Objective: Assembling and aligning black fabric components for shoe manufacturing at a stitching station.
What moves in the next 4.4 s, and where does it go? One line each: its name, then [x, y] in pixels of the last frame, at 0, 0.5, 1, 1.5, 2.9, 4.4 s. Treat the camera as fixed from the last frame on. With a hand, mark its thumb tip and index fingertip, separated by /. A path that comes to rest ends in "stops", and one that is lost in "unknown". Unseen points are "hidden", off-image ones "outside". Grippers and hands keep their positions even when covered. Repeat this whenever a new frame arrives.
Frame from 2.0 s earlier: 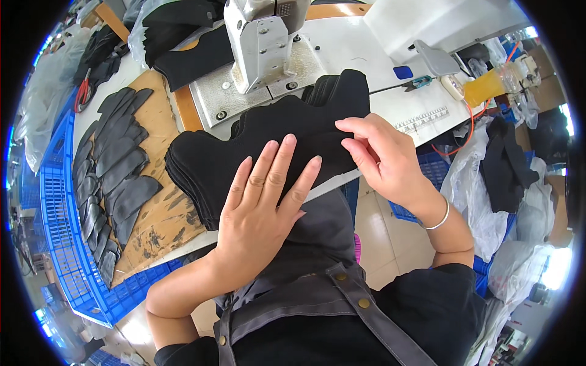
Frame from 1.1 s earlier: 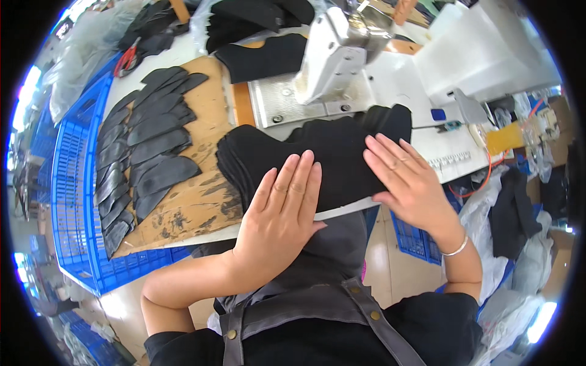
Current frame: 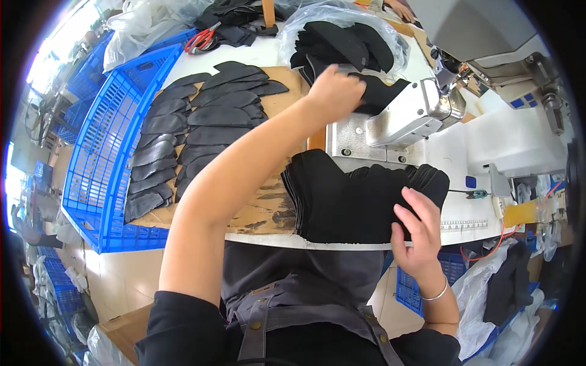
large black scalloped fabric panel: [369, 93] [356, 95] stops
small black curved fabric piece: [247, 167] [247, 167] [247, 167] [230, 167] [183, 158] [391, 217]
left hand: [357, 96]/[356, 83] [276, 151]/[284, 124] [249, 189]/[260, 166] [255, 177]/[242, 156] [154, 136]/[168, 127] [376, 232]/[358, 212]
right hand: [399, 221]/[400, 206] [407, 224]/[413, 217] [402, 223]/[405, 215] [326, 177]/[314, 163] [253, 196]/[247, 163] [394, 236]/[405, 217]

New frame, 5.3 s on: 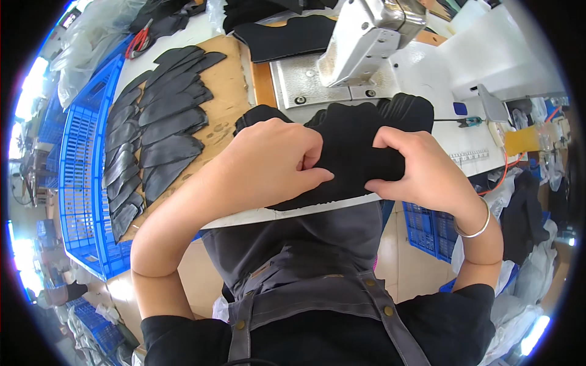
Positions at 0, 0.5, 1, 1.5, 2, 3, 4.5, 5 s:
large black scalloped fabric panel: [343, 137] [343, 137] [343, 137] [343, 137] [343, 137] [327, 135] [292, 32] [292, 32]
small black curved fabric piece: [350, 165] [349, 165] [369, 160] [372, 158] [370, 157] [329, 148] hidden hidden
left hand: [322, 178]/[292, 167] [322, 177]/[297, 168] [345, 219]/[357, 159] [339, 217]/[372, 167] [339, 210]/[369, 166] [240, 149]/[253, 101] [180, 119]/[188, 95] [184, 114]/[198, 97]
right hand: [377, 187]/[385, 155] [376, 187]/[386, 153] [381, 173]/[394, 153] [397, 163]/[412, 164] [394, 168]/[410, 153] [412, 165]/[412, 147] [385, 165]/[374, 146] unknown

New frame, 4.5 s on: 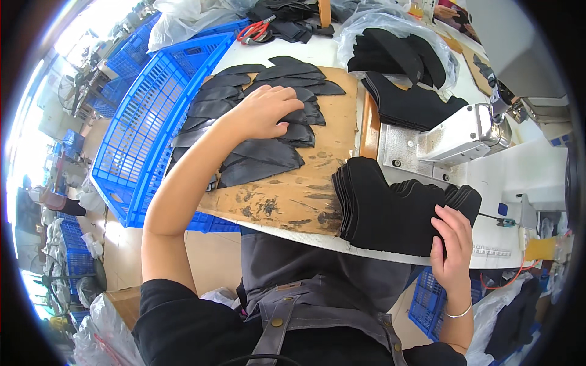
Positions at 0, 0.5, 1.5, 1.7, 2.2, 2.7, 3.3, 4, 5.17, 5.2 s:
small black curved fabric piece: [298, 114] [305, 114] [295, 108] [255, 93] [270, 83] [428, 221] [417, 230] [415, 233] [410, 231] [410, 231]
left hand: [283, 126]/[299, 109] [287, 123]/[306, 115] [294, 117]/[288, 108] [244, 87]/[240, 90] [225, 64]/[234, 66] [395, 192]/[406, 148] [407, 247]/[387, 227] [405, 251]/[384, 227] [391, 238]/[375, 225] [391, 238]/[375, 225]

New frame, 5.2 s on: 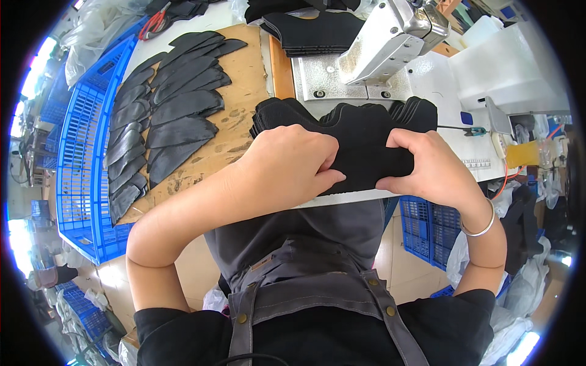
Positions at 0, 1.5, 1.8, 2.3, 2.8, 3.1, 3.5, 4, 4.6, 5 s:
large black scalloped fabric panel: [353, 137] [353, 137] [353, 137] [353, 137] [341, 123] outside [319, 26] stops
small black curved fabric piece: [361, 164] [378, 157] [368, 150] [368, 150] [356, 141] hidden hidden hidden hidden hidden
small black curved fabric piece: hidden hidden hidden hidden hidden hidden hidden [207, 107] [211, 107] [157, 106]
left hand: [339, 178]/[313, 169] [337, 202]/[377, 170] [346, 205]/[370, 162] [351, 195]/[340, 151] [298, 146]/[317, 92] [238, 15]/outside [314, 58]/[313, 21] [198, 114]/[211, 94] [199, 114]/[210, 100] [171, 105]/[163, 103]
right hand: [386, 187]/[400, 155] [406, 162]/[419, 161] [388, 180]/[404, 134] [405, 181]/[403, 140] [418, 165]/[433, 129] [416, 161]/[412, 137] [395, 171]/[386, 153] [383, 166]/[371, 149] [375, 161]/[362, 142] [248, 119]/[234, 107]

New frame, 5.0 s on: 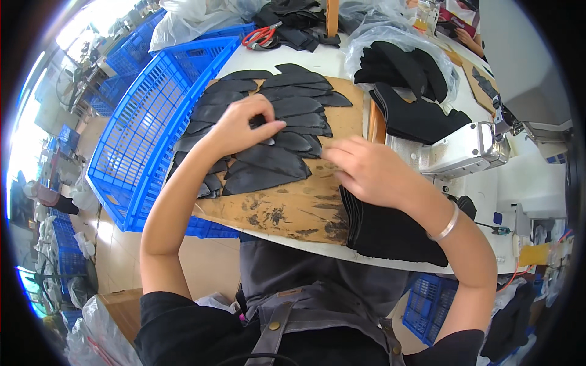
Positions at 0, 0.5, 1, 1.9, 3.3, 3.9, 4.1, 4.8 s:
small black curved fabric piece: [259, 124] [279, 109] [421, 236] [414, 237] [415, 238] [424, 236] stops
left hand: [273, 130]/[266, 124] [305, 142]/[307, 114] [404, 239]/[413, 221] [405, 248]/[398, 228] [394, 241]/[385, 224] [384, 272]/[414, 232] [383, 269]/[418, 240] [384, 272]/[415, 239]
right hand: [341, 175]/[333, 159] [311, 177]/[303, 112] [431, 245]/[429, 231] [420, 257]/[428, 237] unknown

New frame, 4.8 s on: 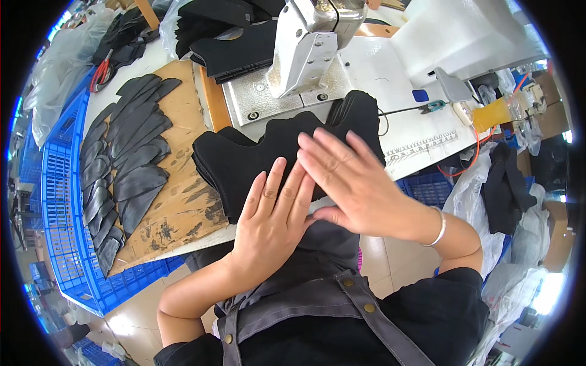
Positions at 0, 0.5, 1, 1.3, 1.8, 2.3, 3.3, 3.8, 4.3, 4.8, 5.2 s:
large black scalloped fabric panel: [288, 151] [293, 158] [163, 39] [258, 36] [264, 39] [268, 37] [233, 43] stops
small black curved fabric piece: [137, 205] [137, 205] [137, 205] hidden hidden hidden [123, 216] [94, 236] [113, 226] [113, 227] [44, 253]
left hand: [306, 223]/[310, 174] [297, 206]/[272, 166] [121, 99]/[122, 65] [255, 58]/[257, 40] [259, 75]/[264, 18] [239, 71]/[247, 18] [156, 181]/[151, 174] [115, 208]/[108, 206] [137, 195]/[135, 191] [131, 205]/[125, 200] [40, 274]/[37, 259]
right hand: [324, 207]/[313, 152] [369, 168]/[359, 139] [358, 153]/[344, 128] [340, 162]/[323, 141] [370, 79]/[365, 67] [357, 45]/[353, 32] [221, 170]/[189, 164] [182, 176]/[149, 169] [173, 186]/[154, 184] [167, 186]/[160, 183] [172, 174]/[146, 174]

